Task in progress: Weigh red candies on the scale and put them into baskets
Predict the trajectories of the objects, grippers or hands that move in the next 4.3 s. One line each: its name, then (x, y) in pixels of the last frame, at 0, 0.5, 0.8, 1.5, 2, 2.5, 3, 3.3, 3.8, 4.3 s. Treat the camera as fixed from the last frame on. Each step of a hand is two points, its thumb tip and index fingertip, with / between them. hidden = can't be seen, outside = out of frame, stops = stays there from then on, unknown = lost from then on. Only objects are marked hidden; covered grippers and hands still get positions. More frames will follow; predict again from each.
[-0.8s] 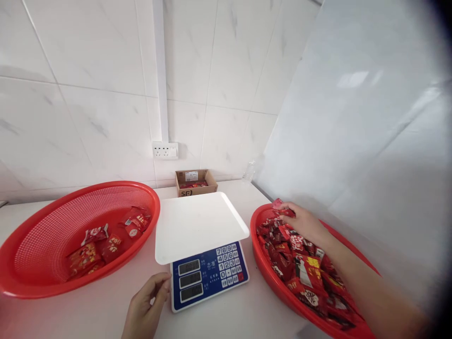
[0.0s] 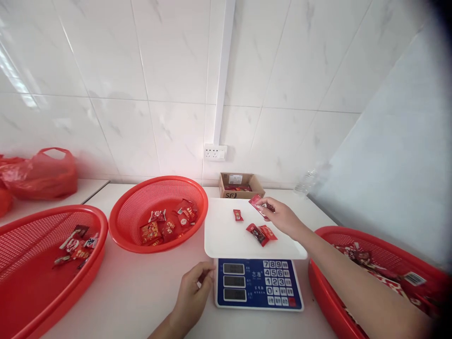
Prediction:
flat dark red packet with white emblem: (257, 203) (242, 222) (233, 228) stops
bunch of small red candies: hidden hidden hidden hidden hidden hidden (348, 265) (332, 258) (354, 239) (276, 216)
right hand: (258, 208)/(256, 207) (258, 221)/(251, 215) (254, 232)/(248, 235) (258, 221)/(259, 218) (240, 231)/(236, 216) (330, 249)/(319, 237) (346, 263)/(338, 256) (330, 261)/(323, 257) (361, 227)/(362, 234) (272, 209)/(273, 213)

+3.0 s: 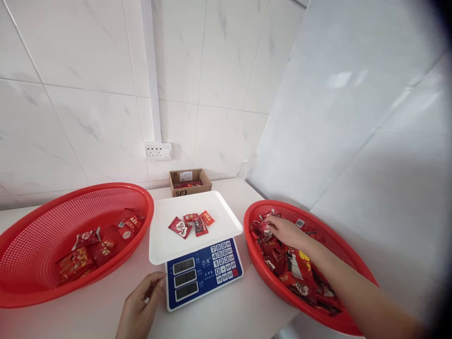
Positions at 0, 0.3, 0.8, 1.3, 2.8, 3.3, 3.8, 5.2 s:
bunch of small red candies: (268, 229) (260, 228) (269, 209) (217, 206) (190, 210) stops
dark red packet with white print: hidden hidden hidden hidden hidden hidden (227, 238) (188, 217)
left hand: (165, 283)/(167, 279) (165, 282)/(167, 276) (166, 281)/(169, 279) (165, 282)/(169, 282) (162, 286)/(168, 283) (163, 286)/(168, 283) (164, 287)/(170, 285) (142, 281)/(147, 269)
right hand: (267, 228)/(262, 225) (258, 231)/(255, 229) (271, 200)/(272, 204) (212, 200)/(214, 204) unknown

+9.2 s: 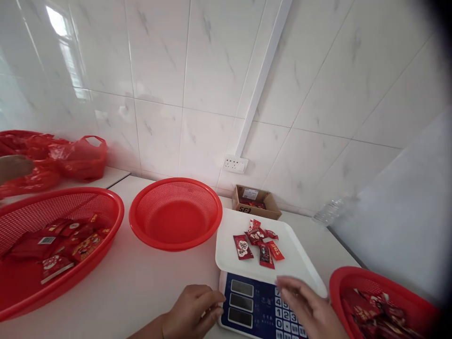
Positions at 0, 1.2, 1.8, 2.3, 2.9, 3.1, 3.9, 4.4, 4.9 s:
dark red and black candy: (266, 255) (266, 255) (266, 255) (266, 255) hidden hidden hidden hidden (217, 217)
dark red packet with white print: (256, 235) (256, 235) (256, 235) (256, 235) (251, 243) (253, 242) (270, 228) (276, 217) (222, 196)
left hand: (218, 305)/(225, 303) (215, 292)/(219, 300) (216, 295)/(222, 303) (215, 290)/(219, 298) (212, 285)/(217, 292) (213, 287)/(217, 294) (212, 287)/(217, 294) (213, 288)/(218, 296) (212, 290)/(219, 296)
right hand: (280, 280)/(276, 274) (262, 225)/(258, 229) (328, 287)/(325, 272) (294, 286)/(289, 260) (242, 246)/(247, 230) (246, 242)/(249, 232) (264, 223)/(263, 226) (269, 209)/(266, 219) (216, 190)/(213, 198)

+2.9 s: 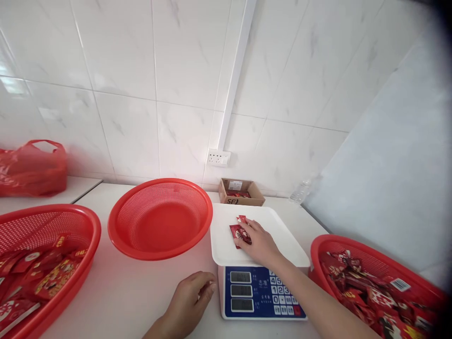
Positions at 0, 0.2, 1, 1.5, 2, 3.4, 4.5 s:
flat dark red packet with white emblem: (237, 234) (237, 234) (237, 234) (237, 234) hidden (236, 240) (219, 200)
dark red and black candy: hidden hidden hidden hidden (208, 214) (153, 222) (153, 222)
bunch of small red candies: (242, 219) (242, 219) (242, 219) (242, 219) (242, 219) hidden (213, 213)
dark red packet with white print: (244, 234) (245, 233) (260, 216) (264, 205) (211, 192) (179, 236) (179, 236)
left hand: (213, 284)/(218, 289) (214, 286)/(218, 291) (213, 286)/(219, 291) (214, 287)/(220, 293) (214, 289)/(221, 293) stops
right hand: (236, 238)/(238, 222) (239, 233)/(239, 223) (253, 212)/(252, 215) (257, 199)/(254, 208) (204, 188)/(202, 196) (229, 239)/(230, 224) (211, 201)/(215, 197)

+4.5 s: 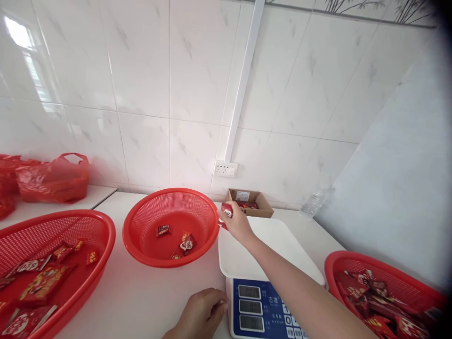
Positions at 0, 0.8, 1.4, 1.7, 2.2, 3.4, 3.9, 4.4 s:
left hand: (221, 305)/(229, 309) (213, 292)/(220, 282) (210, 278)/(210, 272) (211, 274)/(211, 276) (213, 284)/(213, 272) (214, 282)/(210, 278) (216, 284)/(213, 281) (219, 287)/(217, 287)
right hand: (219, 210)/(223, 207) (181, 232)/(182, 227) (160, 238)/(162, 234) (150, 249)/(153, 253) (171, 253)/(172, 252) (383, 311)/(366, 290) (364, 280)/(360, 272) (363, 287)/(354, 272)

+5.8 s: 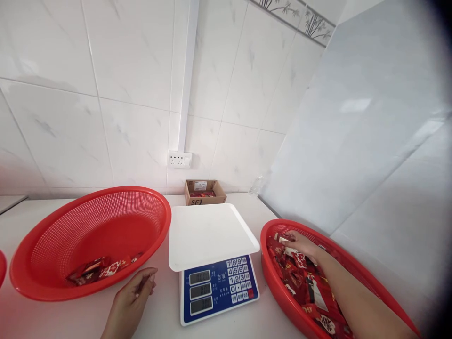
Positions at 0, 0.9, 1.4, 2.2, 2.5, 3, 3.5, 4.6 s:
red-bordered cream sachet: (288, 239) (280, 216) (226, 215) (234, 216) (226, 221) (222, 224) (219, 228) (219, 228)
red and white candy: hidden (260, 213) (199, 228) (190, 229) stops
left hand: (157, 278)/(156, 274) (159, 281)/(161, 278) (158, 281)/(162, 278) (160, 284)/(166, 283) (161, 284)/(167, 283) (162, 286)/(168, 286) (163, 285)/(168, 285) (164, 288)/(170, 285)
right hand: (283, 240)/(281, 235) (276, 209)/(278, 210) (223, 207)/(225, 208) (237, 212)/(237, 206) (231, 216)/(229, 208) (219, 235)/(217, 232) (217, 233)/(214, 221) (264, 245)/(260, 231)

